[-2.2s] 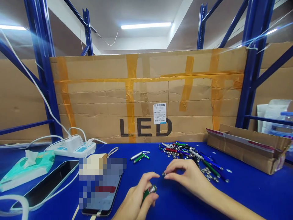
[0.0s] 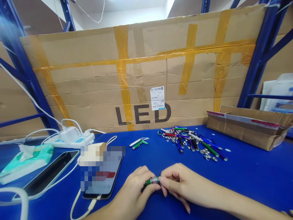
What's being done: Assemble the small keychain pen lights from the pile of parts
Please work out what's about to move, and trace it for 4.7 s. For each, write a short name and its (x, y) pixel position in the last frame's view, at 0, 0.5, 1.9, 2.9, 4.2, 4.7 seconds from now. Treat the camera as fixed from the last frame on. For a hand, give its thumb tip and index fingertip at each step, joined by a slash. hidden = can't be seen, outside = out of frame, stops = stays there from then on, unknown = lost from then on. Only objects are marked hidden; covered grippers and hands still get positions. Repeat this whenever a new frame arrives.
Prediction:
green pen light barrel: (152, 181) (158, 192) (151, 178) (156, 186) (153, 185) (155, 191)
small button battery: (161, 190) (161, 192) (156, 177) hidden hidden hidden
left hand: (158, 182)/(159, 192) (156, 187)/(156, 195) (153, 178)/(155, 187) (149, 185)/(154, 191) (154, 186)/(157, 181) (153, 194)/(160, 195)
right hand: (155, 182)/(167, 196) (158, 196)/(171, 209) (157, 180)/(167, 193) (161, 187)/(175, 194) (161, 183)/(169, 194) (159, 186)/(168, 208)

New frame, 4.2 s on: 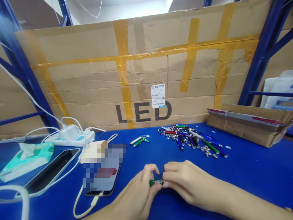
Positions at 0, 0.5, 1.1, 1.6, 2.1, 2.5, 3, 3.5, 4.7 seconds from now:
green pen light barrel: (155, 182) (157, 187) (154, 177) (142, 163) (142, 165) (143, 166) (145, 166) (141, 163) (145, 169)
small silver end cap: hidden hidden hidden hidden hidden hidden hidden (159, 188) (165, 168)
left hand: (155, 182)/(159, 178) (155, 190)/(162, 191) (154, 179)/(156, 177) (147, 159)/(149, 154) (148, 161)/(150, 156) (149, 162)/(152, 158) (151, 164)/(155, 161) (147, 160)/(150, 158) (153, 165)/(156, 166)
right hand: (163, 180)/(170, 190) (161, 183)/(170, 204) (155, 174)/(166, 192) (181, 139)/(186, 147) (175, 142)/(171, 138) (175, 143)/(174, 143) (166, 147)/(162, 147) (157, 185)/(154, 171) (163, 172)/(160, 171)

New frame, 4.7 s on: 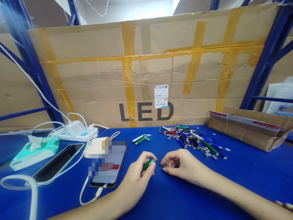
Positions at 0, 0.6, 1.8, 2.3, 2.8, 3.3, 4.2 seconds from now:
green pen light barrel: (147, 164) (151, 166) (161, 177) (158, 173) (160, 176) (158, 171) (146, 165)
small silver end cap: (166, 166) (165, 154) (165, 176) (163, 172) hidden hidden (154, 157)
left hand: (154, 162)/(157, 162) (157, 165)/(162, 168) (154, 178)/(169, 161) (160, 174)/(169, 168) (150, 177)/(166, 165) (156, 172)/(160, 183) (154, 159)/(155, 159)
right hand: (164, 169)/(161, 168) (162, 157)/(164, 153) (167, 172)/(165, 185) (165, 171)/(168, 182) (155, 173)/(171, 192) (157, 165)/(167, 189) (207, 130)/(200, 127)

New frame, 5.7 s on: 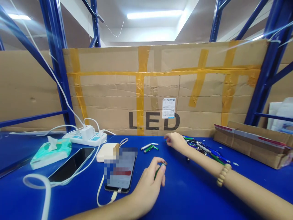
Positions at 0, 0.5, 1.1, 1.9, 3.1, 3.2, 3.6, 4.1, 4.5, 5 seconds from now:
green pen light barrel: (159, 170) (155, 163) (161, 167) (157, 169) (159, 171) (157, 168) (157, 168) (158, 173) (155, 171) (160, 180)
small silver end cap: (165, 163) (160, 159) (164, 162) (162, 163) (164, 165) (162, 162) (162, 163) (164, 169) (161, 168) (168, 179)
green carabiner clip: hidden (171, 166) (175, 170) (169, 168) (171, 159) (173, 159) (183, 169) (181, 174) (176, 169) (176, 175)
left hand: (164, 164)/(167, 167) (170, 158)/(158, 168) (173, 163)/(163, 175) (165, 165)/(159, 175) (169, 167)/(169, 178) (168, 164)/(167, 174) (170, 166)/(167, 169) (171, 174)/(172, 176) (167, 169)/(170, 172) (164, 175)/(179, 176)
right hand: (165, 141)/(164, 138) (171, 168)/(166, 159) (172, 172)/(169, 165) (172, 176)/(163, 167) (168, 164)/(167, 174) (170, 160)/(169, 171) (169, 175)/(182, 181) (172, 188)/(176, 180) (173, 175)/(175, 191) (172, 178)/(172, 190)

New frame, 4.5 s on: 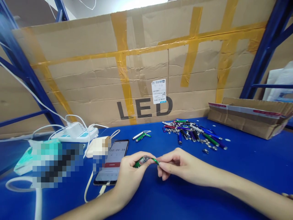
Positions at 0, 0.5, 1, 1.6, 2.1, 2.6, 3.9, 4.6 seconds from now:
green pen light barrel: (141, 162) (146, 171) (149, 171) (153, 170) (144, 164) (141, 156) (146, 157) (148, 162)
small silver end cap: (147, 158) (153, 169) (157, 161) (160, 162) (153, 167) hidden (159, 157) (156, 156)
green carabiner clip: (156, 161) (159, 166) (163, 150) (157, 155) (157, 152) (163, 146) (160, 145) (160, 145)
left hand: (153, 159)/(156, 161) (150, 164)/(165, 165) (158, 163)/(161, 157) (157, 169)/(155, 173) (149, 158)/(148, 161) (147, 149)/(145, 152) (154, 153)/(156, 161) (155, 157)/(158, 167)
right hand: (156, 165)/(160, 180) (158, 166)/(158, 178) (164, 148)/(157, 154) (163, 153)/(152, 154) (162, 151)/(154, 155) (166, 146)/(159, 143) (157, 159)/(153, 158) (155, 158)/(157, 155)

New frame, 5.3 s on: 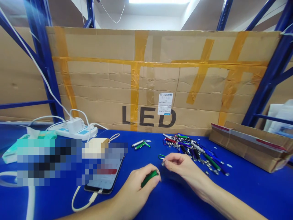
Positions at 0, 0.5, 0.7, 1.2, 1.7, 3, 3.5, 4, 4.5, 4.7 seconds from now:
green pen light barrel: (150, 178) (151, 175) (151, 177) (159, 191) (154, 176) (160, 191) (155, 178) (153, 178) (159, 190) (161, 192)
small silver end cap: (163, 164) (159, 172) (159, 174) (163, 191) (160, 175) hidden (160, 176) (161, 179) (164, 190) (163, 191)
left hand: (159, 175)/(161, 184) (158, 176)/(162, 183) (158, 177)/(161, 184) (158, 189)/(160, 196) (156, 177)/(161, 186) (145, 187)/(165, 181) (154, 181)/(162, 181) (156, 178)/(161, 184) (151, 186)/(153, 201) (150, 189)/(157, 199)
right hand: (161, 162)/(162, 164) (158, 172)/(159, 174) (157, 171)/(159, 176) (163, 191)/(169, 209) (158, 175)/(163, 194) (157, 186)/(167, 207) (160, 168)/(164, 192) (162, 179)/(164, 188) (166, 186)/(172, 204) (160, 192)/(171, 215)

